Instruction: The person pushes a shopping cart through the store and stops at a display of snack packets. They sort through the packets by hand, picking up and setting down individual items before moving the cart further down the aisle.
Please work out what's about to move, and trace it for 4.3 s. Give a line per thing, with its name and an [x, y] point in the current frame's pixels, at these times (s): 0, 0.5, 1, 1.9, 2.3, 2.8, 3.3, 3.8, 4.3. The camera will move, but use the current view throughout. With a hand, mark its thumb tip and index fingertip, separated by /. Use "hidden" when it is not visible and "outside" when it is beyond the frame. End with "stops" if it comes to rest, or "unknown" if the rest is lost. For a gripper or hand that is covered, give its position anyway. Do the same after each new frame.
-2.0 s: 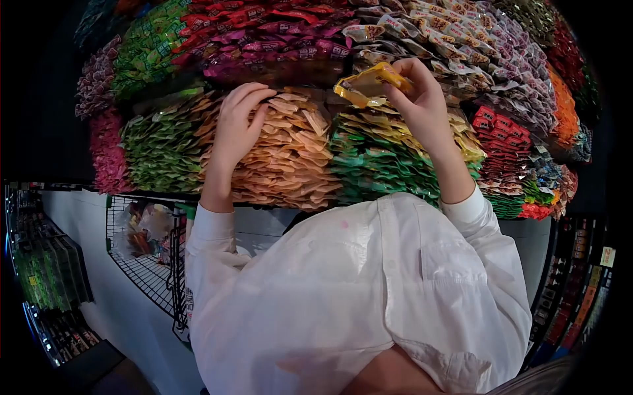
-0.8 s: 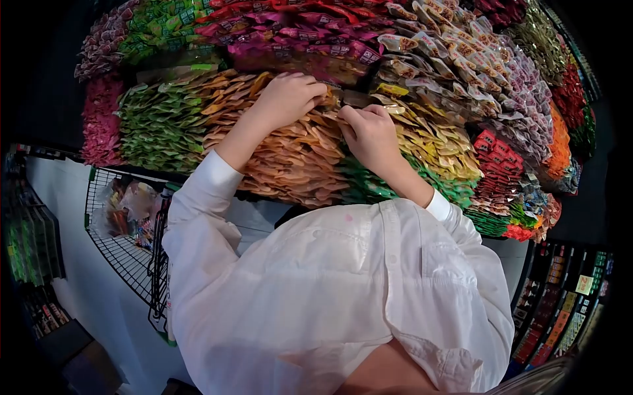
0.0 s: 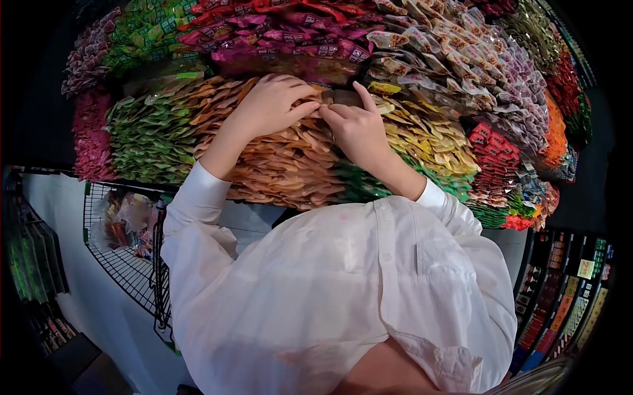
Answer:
pale yellow snack packet: hidden hidden [379, 109] [379, 118] [369, 114] [372, 116] [388, 118] [487, 120] [449, 134]
left hand: [314, 105]/[314, 93] [317, 93]/[314, 84] [363, 112]/[366, 102] [357, 105]/[370, 103] [346, 111]/[357, 107] [358, 112]/[355, 108] [369, 133]/[369, 114] [362, 100]/[367, 77] [358, 109]/[365, 90]
right hand: [335, 120]/[326, 114] [362, 115]/[365, 105] [434, 124]/[434, 111] [456, 123]/[453, 112] [454, 123]/[452, 113] [472, 132]/[471, 120] [391, 137]/[392, 121] [497, 131]/[499, 121] [456, 144]/[462, 133]

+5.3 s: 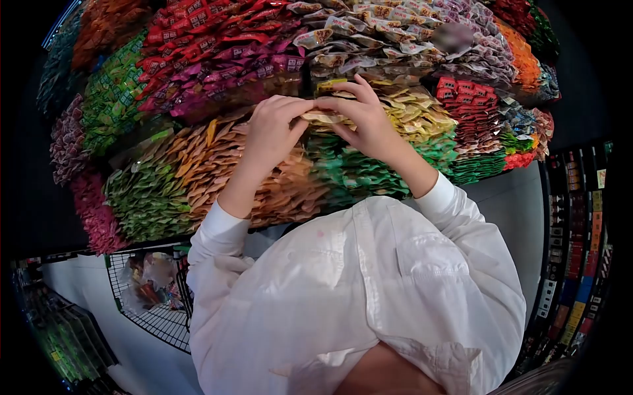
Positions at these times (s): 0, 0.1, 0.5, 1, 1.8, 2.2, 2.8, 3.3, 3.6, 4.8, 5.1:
pale yellow snack packet: [322, 117] [307, 101] [297, 104] [311, 113] [321, 114] [325, 121] [319, 124] [319, 124] hidden hidden hidden
bright yellow snack packet: [331, 85] [331, 85] [331, 85] [331, 85] [331, 85] [331, 85] [326, 87] [321, 94] hidden hidden [324, 96]
left hand: [306, 117]/[311, 98] [297, 111]/[300, 98] [297, 111]/[300, 100] [306, 117]/[312, 107] [314, 116]/[321, 107] [315, 124]/[316, 120] [297, 124]/[309, 111] [320, 113]/[317, 102] [320, 114]/[312, 109] [334, 96]/[320, 91] [334, 105]/[331, 98]
right hand: [332, 121]/[323, 104] [343, 115]/[336, 96] [342, 121]/[340, 114] [348, 123]/[342, 112] [352, 106]/[357, 104] [349, 110]/[345, 101] [346, 96]/[333, 80] [332, 99]/[327, 91] [332, 101]/[331, 98] [382, 76]/[375, 74] [374, 87]/[371, 83]

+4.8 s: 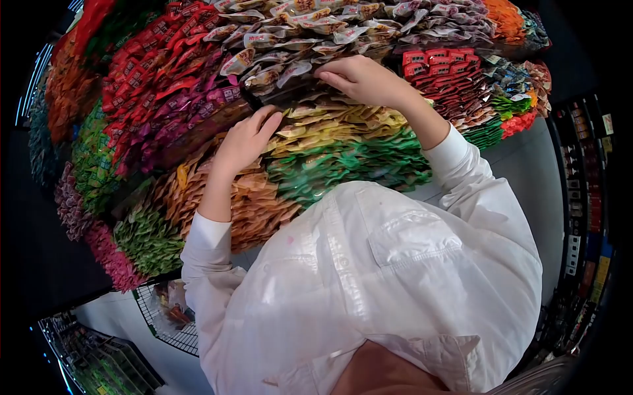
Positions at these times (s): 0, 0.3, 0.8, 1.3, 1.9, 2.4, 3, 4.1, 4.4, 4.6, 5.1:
bright yellow snack packet: hidden [279, 110] [287, 118] [276, 120] [275, 124] [272, 122] [270, 122] hidden hidden hidden hidden
left hand: [278, 115]/[269, 108] [282, 123]/[283, 112] [283, 114]/[287, 115] [285, 144]/[283, 114] [285, 159]/[283, 114] [274, 137]/[276, 116] [286, 141]/[278, 130] [276, 130]/[281, 117] [270, 126]/[272, 111] [269, 128]/[267, 98] [272, 135]/[269, 110]
right hand: [322, 78]/[319, 75] [321, 90]/[320, 84] [319, 98]/[318, 88] [321, 97]/[318, 85] [316, 101]/[313, 84] [295, 125]/[287, 99] [306, 131]/[298, 109] [285, 117]/[287, 110] [289, 109]/[289, 99] [302, 100]/[299, 93] [369, 69]/[359, 62]

